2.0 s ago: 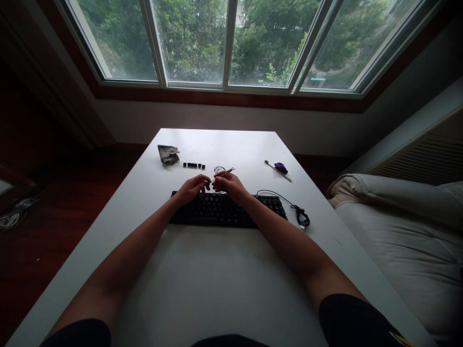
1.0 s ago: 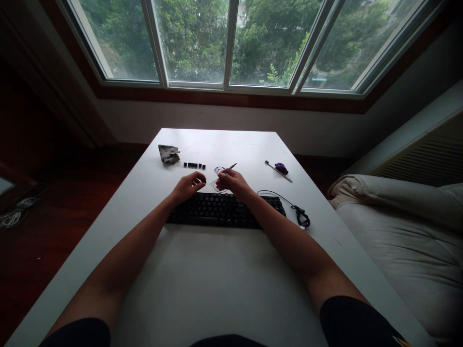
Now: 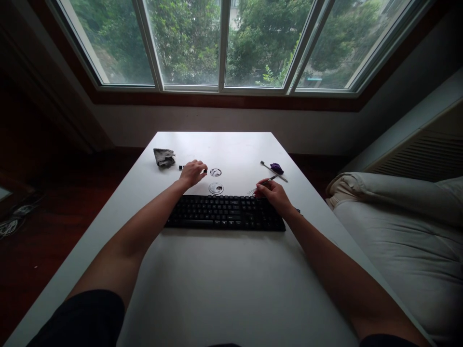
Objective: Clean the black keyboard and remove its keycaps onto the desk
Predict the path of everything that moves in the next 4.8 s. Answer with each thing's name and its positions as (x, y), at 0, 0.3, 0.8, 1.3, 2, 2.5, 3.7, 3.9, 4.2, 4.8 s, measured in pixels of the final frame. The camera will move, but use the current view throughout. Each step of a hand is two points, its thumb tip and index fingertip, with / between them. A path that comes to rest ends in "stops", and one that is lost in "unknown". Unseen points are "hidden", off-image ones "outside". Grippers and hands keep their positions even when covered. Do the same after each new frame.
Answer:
wire keycap puller with black handle: (265, 182) (270, 181) (270, 183) (268, 185) (266, 184) (222, 184) (204, 183) (203, 183) (208, 179) (203, 185)
left hand: (206, 174)/(207, 172) (208, 170)/(208, 168) (209, 171)/(207, 168) (207, 171)/(206, 168) (204, 169)/(204, 166) (197, 189)/(198, 190) (197, 193)/(197, 194) stops
right hand: (257, 185)/(257, 186) (263, 185)/(263, 185) (265, 183)/(266, 184) (262, 185)/(263, 186) (257, 187)/(257, 185) (216, 190)/(214, 187) (201, 190)/(201, 188) (202, 190)/(202, 188) (203, 187)/(204, 185) (202, 193)/(202, 191)

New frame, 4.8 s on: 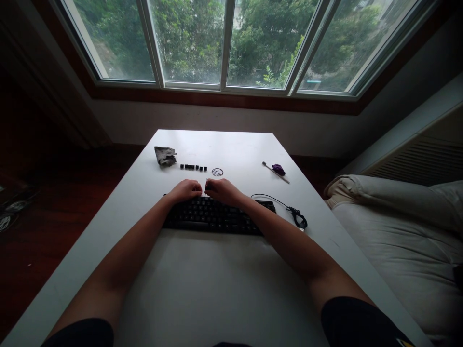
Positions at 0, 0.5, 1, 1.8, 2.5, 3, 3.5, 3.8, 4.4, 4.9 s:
wire keycap puller with black handle: (208, 185) (209, 188) (213, 187) (226, 174) (224, 177) (225, 177) (226, 177) (227, 177) (226, 179) (241, 173)
black keycap: hidden hidden (207, 199) (214, 186) (212, 187) (213, 187) (213, 186) (213, 186) (213, 189) (206, 177)
left hand: (202, 194)/(201, 195) (205, 197)/(204, 198) (205, 198)/(205, 198) (210, 188)/(211, 186) (211, 191)/(213, 187) (213, 188)/(213, 184) (213, 188)/(215, 181) (213, 189)/(216, 184) (214, 193)/(216, 192) (210, 181)/(210, 179)
right hand: (207, 193)/(207, 191) (208, 194)/(206, 191) (211, 191)/(209, 190) (222, 177)/(223, 177) (219, 180)/(220, 179) (219, 179)/(220, 179) (220, 176)/(223, 178) (221, 176)/(224, 178) (219, 180)/(223, 182) (234, 174)/(238, 176)

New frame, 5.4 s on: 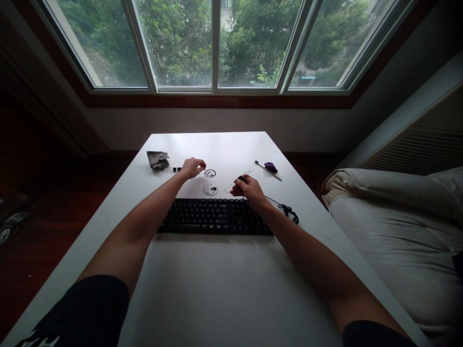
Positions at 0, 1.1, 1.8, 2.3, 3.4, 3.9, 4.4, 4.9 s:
wire keycap puller with black handle: (240, 179) (234, 181) (208, 183) (201, 185) (200, 189) (201, 190) stops
left hand: (204, 169)/(206, 168) (199, 168)/(202, 166) (198, 194)/(200, 195) (195, 198)/(198, 200) (195, 199)/(197, 200) (195, 201)/(198, 200) stops
right hand: (234, 179)/(238, 182) (228, 182)/(232, 184) (207, 188)/(205, 187) (202, 189)/(200, 189) (200, 195)/(198, 195) (200, 195)/(199, 196) (200, 194)/(199, 194) (202, 191)/(201, 191)

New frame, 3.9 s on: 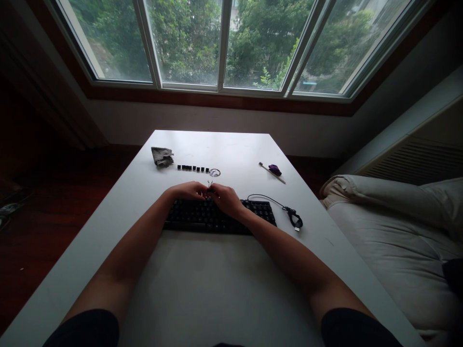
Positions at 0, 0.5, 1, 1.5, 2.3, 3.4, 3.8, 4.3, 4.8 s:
wire keycap puller with black handle: (211, 189) (211, 188) (213, 186) (217, 182) (221, 179) (237, 174) (248, 182) stops
black keycap: hidden hidden (210, 196) (213, 193) (213, 188) (207, 176) (216, 167) stops
left hand: (204, 200)/(206, 200) (206, 201)/(208, 198) (208, 200)/(210, 198) (211, 195)/(210, 194) (212, 189)/(213, 192) (208, 179)/(211, 176) (215, 171)/(217, 168) stops
right hand: (210, 194)/(209, 195) (210, 193)/(209, 193) (213, 190)/(211, 191) (216, 186)/(215, 186) (218, 184)/(217, 184) (234, 176)/(235, 178) (246, 183)/(246, 185) stops

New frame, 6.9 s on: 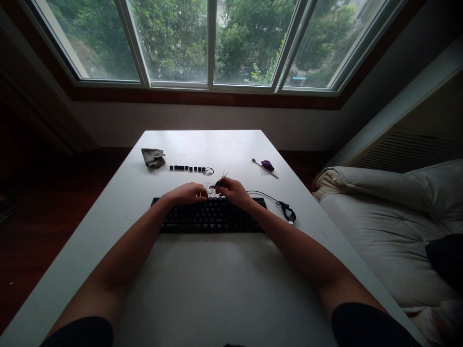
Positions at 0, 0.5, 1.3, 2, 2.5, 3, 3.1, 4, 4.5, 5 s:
wire keycap puller with black handle: (218, 182) (210, 185) (212, 189) (215, 188) (223, 183) (224, 181) (225, 181) (229, 181) (227, 181) (233, 177)
black keycap: hidden hidden hidden (211, 199) (214, 193) (215, 192) (215, 193) (217, 190) (216, 192) (214, 187)
left hand: (207, 201)/(209, 201) (205, 201)/(206, 201) (207, 200)/(207, 200) (208, 200)/(209, 200) (210, 197)/(215, 195) (215, 194)/(217, 192) (215, 194)/(217, 192) (215, 192)/(218, 190) (215, 194)/(219, 193) (214, 188)/(216, 186)
right hand: (217, 188)/(217, 188) (211, 190)/(208, 189) (212, 195)/(210, 194) (216, 193)/(213, 192) (220, 188)/(220, 187) (222, 184)/(222, 185) (222, 183)/(223, 185) (225, 181)/(226, 183) (224, 182)/(225, 184) (230, 177)/(232, 179)

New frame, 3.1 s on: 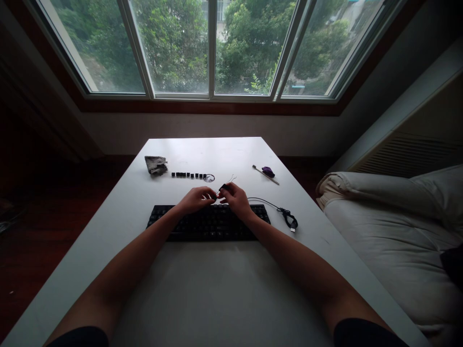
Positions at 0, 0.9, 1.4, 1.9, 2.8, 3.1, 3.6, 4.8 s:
wire keycap puller with black handle: (224, 187) (228, 187) (227, 188) (232, 183) (241, 177) stops
black keycap: (214, 199) (216, 196) (216, 198) (213, 193) (211, 173) stops
left hand: (215, 200)/(217, 198) (214, 198)/(218, 196) (215, 200)/(219, 199) (213, 194)/(215, 192) (212, 176)/(213, 174) (211, 177)/(212, 174) (211, 177)/(212, 174) (207, 177)/(208, 175)
right hand: (222, 189)/(222, 191) (224, 187)/(226, 189) (223, 188)/(224, 190) (229, 183)/(231, 185) (239, 176)/(240, 179) stops

